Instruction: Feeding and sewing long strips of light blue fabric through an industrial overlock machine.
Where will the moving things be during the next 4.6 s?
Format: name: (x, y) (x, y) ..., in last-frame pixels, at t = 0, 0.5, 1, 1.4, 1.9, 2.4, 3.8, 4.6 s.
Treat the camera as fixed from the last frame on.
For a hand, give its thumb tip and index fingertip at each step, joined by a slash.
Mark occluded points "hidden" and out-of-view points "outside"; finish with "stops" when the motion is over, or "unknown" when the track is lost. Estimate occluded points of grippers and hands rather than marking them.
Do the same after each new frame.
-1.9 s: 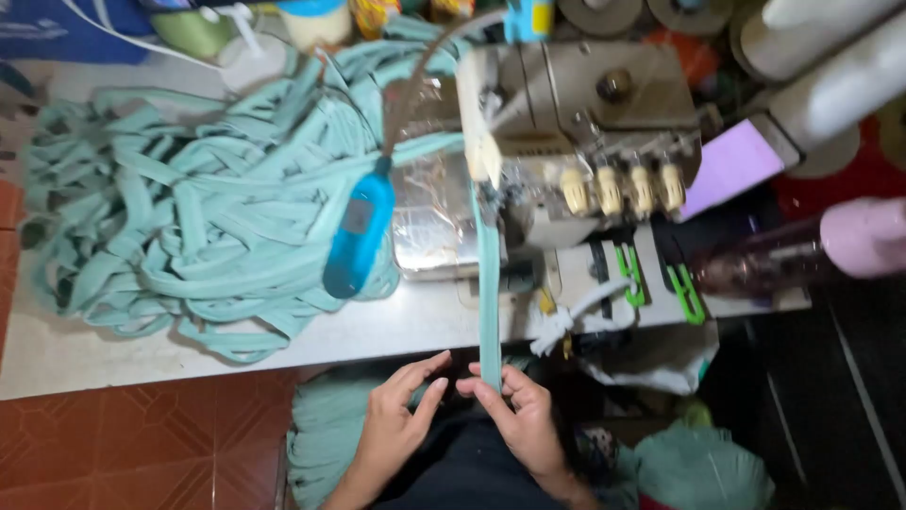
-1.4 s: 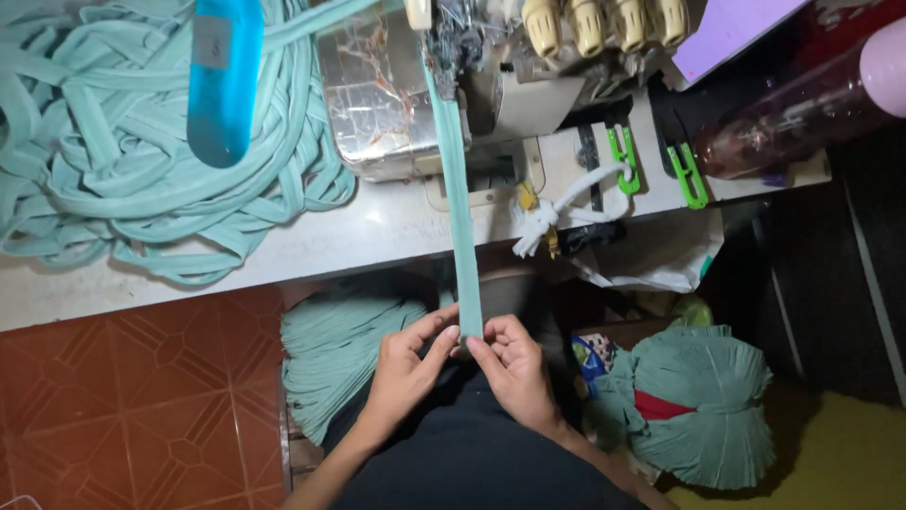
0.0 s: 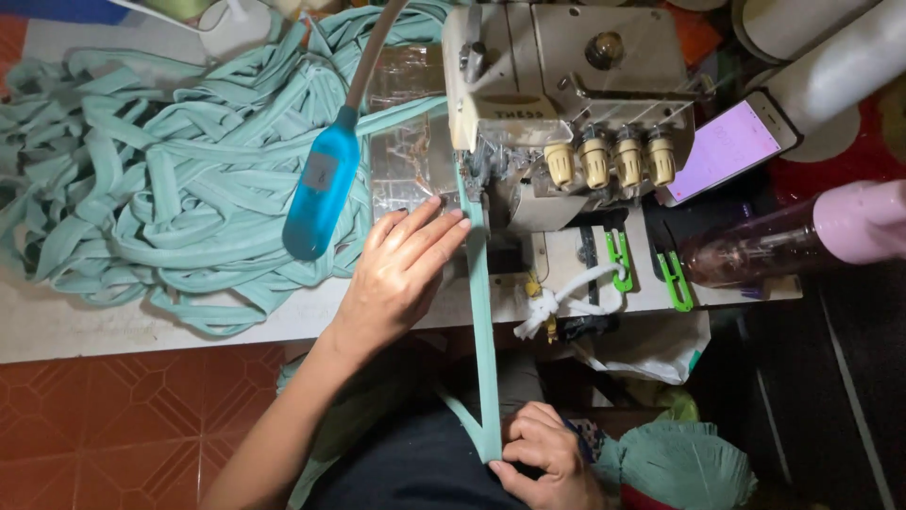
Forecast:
light blue fabric strip: (484, 340) (473, 288) (474, 247) (463, 253) (476, 249) (465, 260) (469, 304) (467, 312)
water bottle with pink lid: (800, 238) (800, 238) (800, 238) (800, 238) (806, 223) (786, 211) stops
left hand: (438, 250)/(466, 227) (436, 247)/(466, 228) (450, 243)/(472, 224) (461, 239)/(482, 213) (450, 313)/(476, 294) (416, 332)/(427, 320) (450, 411)/(453, 394) (458, 416)/(454, 411)
right hand: (485, 459)/(503, 464) (471, 373)/(484, 389) (474, 288)/(474, 305) (471, 260)/(467, 268) (728, 229)/(811, 239) (584, 307)/(591, 289) (466, 416)/(472, 394) (458, 425)/(458, 410)

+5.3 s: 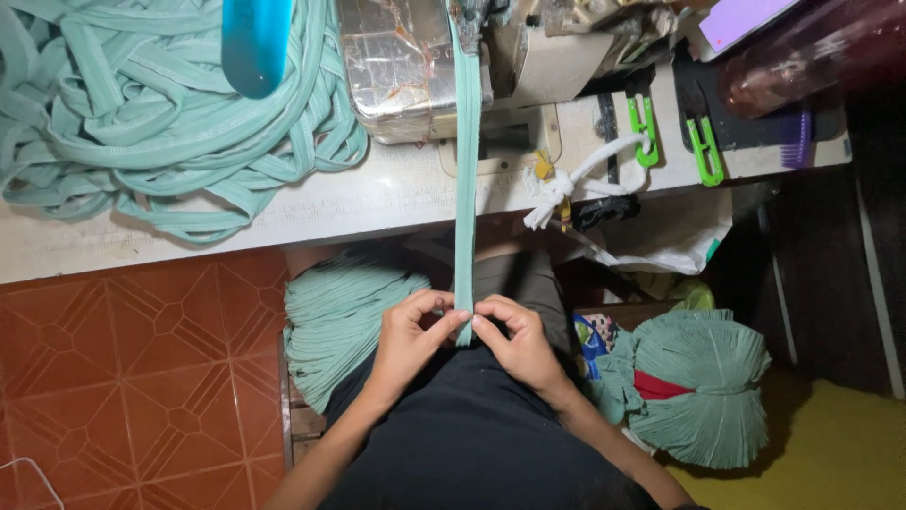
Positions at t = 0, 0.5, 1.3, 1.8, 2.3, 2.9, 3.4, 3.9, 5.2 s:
light blue fabric strip: (466, 198) (488, 235) (478, 180) (472, 136) (466, 140) (467, 150) (468, 152) (478, 161) (480, 39)
left hand: (466, 313)/(461, 307) (433, 239)/(433, 214) (421, 123)/(461, 92) (447, 139)/(464, 89) (440, 170)/(456, 128) (458, 223)/(452, 188) (469, 224)/(463, 197) (426, 122)/(459, 99) (456, 107)/(488, 49)
right hand: (468, 317)/(464, 317) (504, 394)/(513, 391) (479, 250)/(492, 261) (469, 153)/(473, 160) (459, 185)/(463, 167) (469, 226)/(478, 205) (472, 224)/(466, 209) (486, 240)/(493, 256) (503, 78)/(499, 131)

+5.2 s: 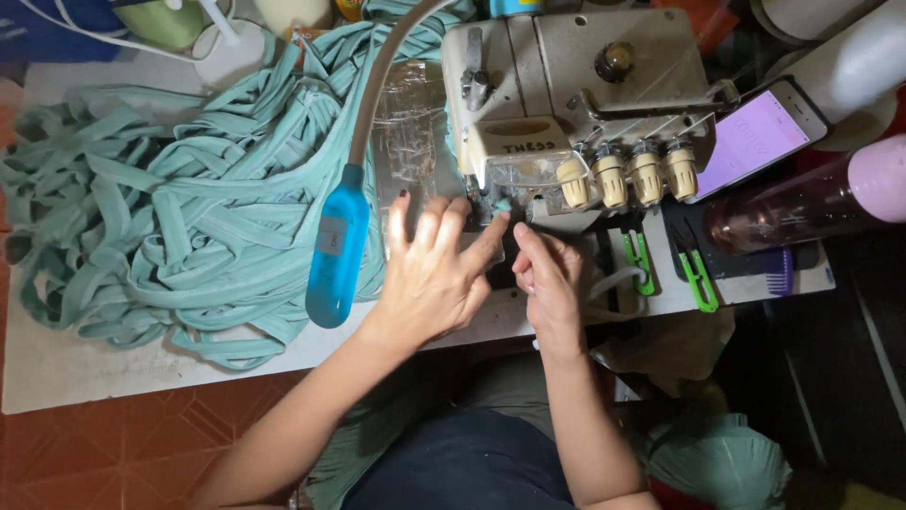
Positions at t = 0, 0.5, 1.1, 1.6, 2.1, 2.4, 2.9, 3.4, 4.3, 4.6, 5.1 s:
light blue fabric strip: (500, 207) (453, 133) (453, 133) (361, 88) (362, 130) (352, 115) (300, 167) (292, 200) stops
light blue fabric strip: hidden hidden hidden hidden hidden hidden hidden hidden hidden (375, 442) (358, 453)
tangled pile of sewn light blue strips: (191, 220) (191, 220) (191, 220) (191, 220) (191, 220) (191, 228) (172, 224) (163, 277) stops
left hand: (479, 263)/(506, 218) (440, 100)/(444, 40) (386, 72)/(407, 17) (248, 60)/(249, 67) (352, 223)/(286, 77) (322, 169)/(242, 63) (174, 159)/(9, 76) (353, 417)/(353, 405) (360, 424)/(344, 419) (374, 466)/(359, 450) (334, 464)/(335, 455)
right hand: (518, 226)/(515, 269) (480, 358)/(488, 403) (451, 387)/(464, 426) (486, 377)/(494, 413) (440, 391)/(454, 425) (456, 391)/(465, 423) (432, 401)/(446, 433) (444, 394)/(443, 395) (383, 409)/(380, 404) (393, 432)/(391, 420) (386, 435)/(381, 420)

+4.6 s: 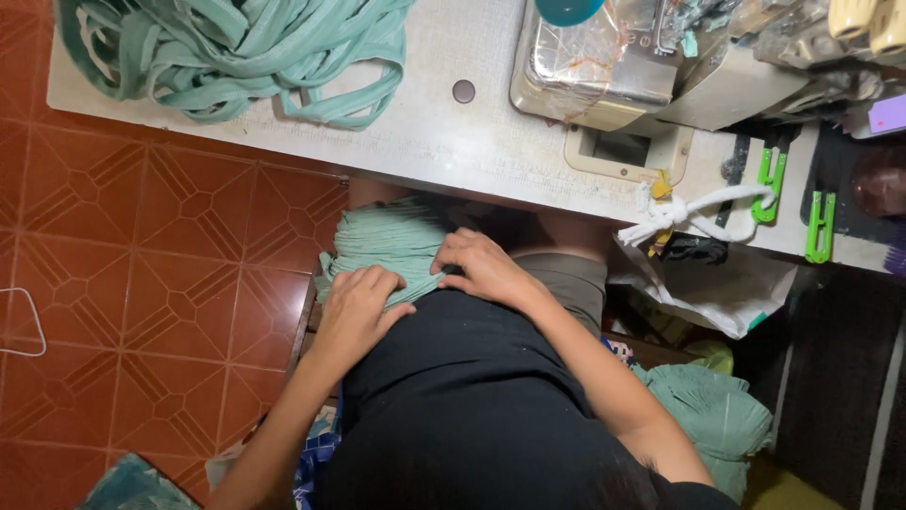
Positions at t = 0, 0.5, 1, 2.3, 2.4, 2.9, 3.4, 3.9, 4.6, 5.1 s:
light blue fabric strip: (418, 289) (404, 291) (352, 266) (644, 131) (645, 148) (615, 121) (662, 163) (654, 178) (607, 174) (598, 191)
left hand: (411, 311)/(400, 291) (379, 293)/(380, 285) (248, 290)/(244, 278) (724, 76)/(732, 35) (727, 87)/(721, 52) (638, 5)/outside (593, 80)/(613, 12) (566, 37)/(578, 36) outside (600, 111)/(675, 62)
right hand: (439, 286)/(440, 274) (436, 284)/(435, 268) (483, 239)/(481, 244) (635, 153)/(645, 112) (646, 134)/(674, 81) (606, 212)/(608, 210) (672, 279)/(680, 255) (682, 278)/(692, 276) (617, 292)/(626, 286) (555, 293)/(569, 301)

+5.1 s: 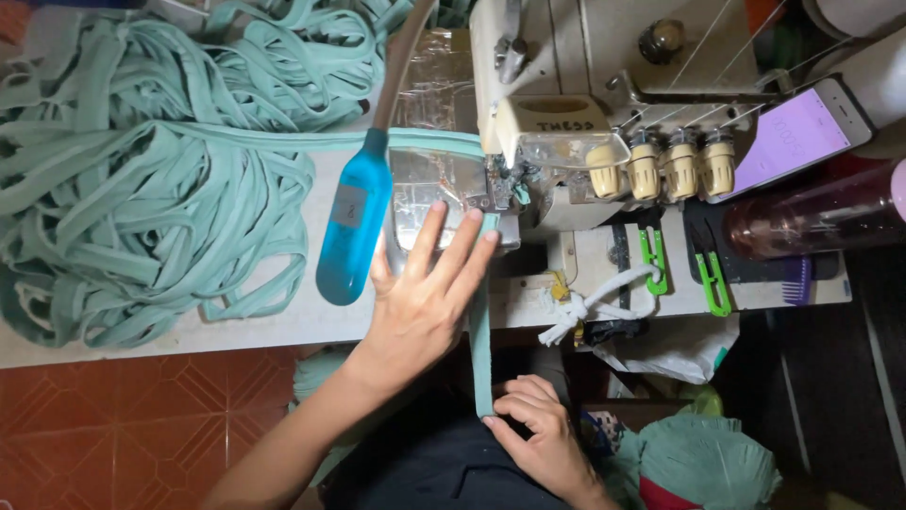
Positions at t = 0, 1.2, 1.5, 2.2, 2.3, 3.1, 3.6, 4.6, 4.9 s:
light blue fabric strip: (481, 326) (503, 294) (501, 280) (496, 303) (495, 307) (492, 319) (500, 329) (506, 314) (506, 283)
left hand: (449, 277)/(491, 232) (470, 280)/(496, 225) (468, 280)/(495, 227) (456, 369)/(475, 337) (454, 375)/(471, 361) (483, 442)/(482, 403) (482, 457)/(471, 372) (457, 256)/(499, 241) (462, 259)/(504, 241)
right hand: (483, 414)/(497, 419) (503, 360)/(516, 325) (507, 320)/(518, 287) (487, 382)/(500, 375) (491, 398)/(508, 407) (481, 456)/(493, 466) (486, 458)/(482, 452) (491, 392)/(518, 415) (494, 345)/(489, 358)

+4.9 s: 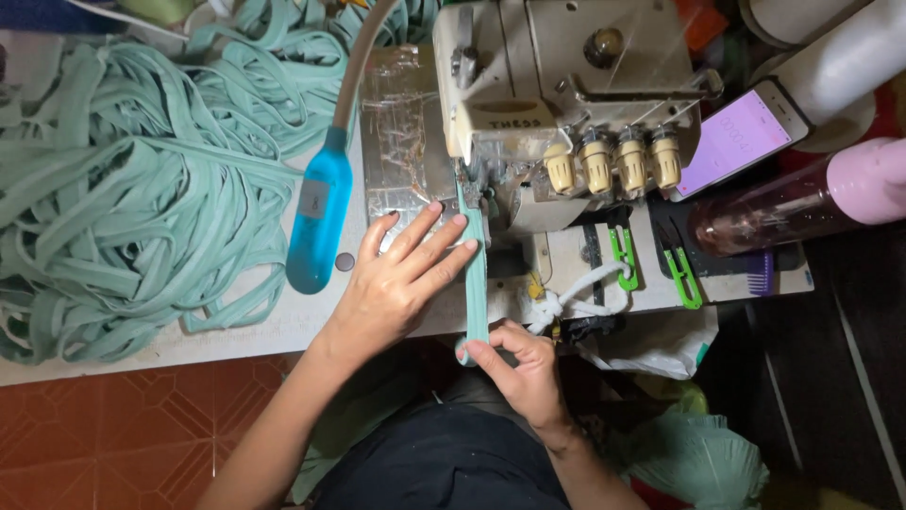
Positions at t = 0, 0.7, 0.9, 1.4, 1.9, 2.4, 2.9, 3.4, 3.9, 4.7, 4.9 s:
light blue fabric strip: (477, 283) (471, 272) (474, 271) (472, 313) (471, 332) (472, 328) (492, 364) (480, 325) (470, 281) (466, 223) (473, 208)
left hand: (434, 262)/(472, 242) (452, 269)/(477, 237) (459, 298)/(471, 246) (450, 439)/(445, 409) (463, 478)/(458, 477) (475, 481)/(472, 474) (422, 293)/(456, 266) (428, 263)/(468, 246) (430, 263)/(464, 246) (431, 258)/(462, 234) (443, 253)/(468, 231)
right hand: (468, 344)/(465, 357) (468, 261)/(460, 261) (469, 307)/(467, 299) (467, 419)/(469, 411) (464, 462)/(466, 442) (477, 461)/(458, 452) (502, 509)/(495, 498) (482, 422)/(477, 435) (468, 343)/(464, 353) (470, 236)/(467, 274) (486, 219)/(482, 266)

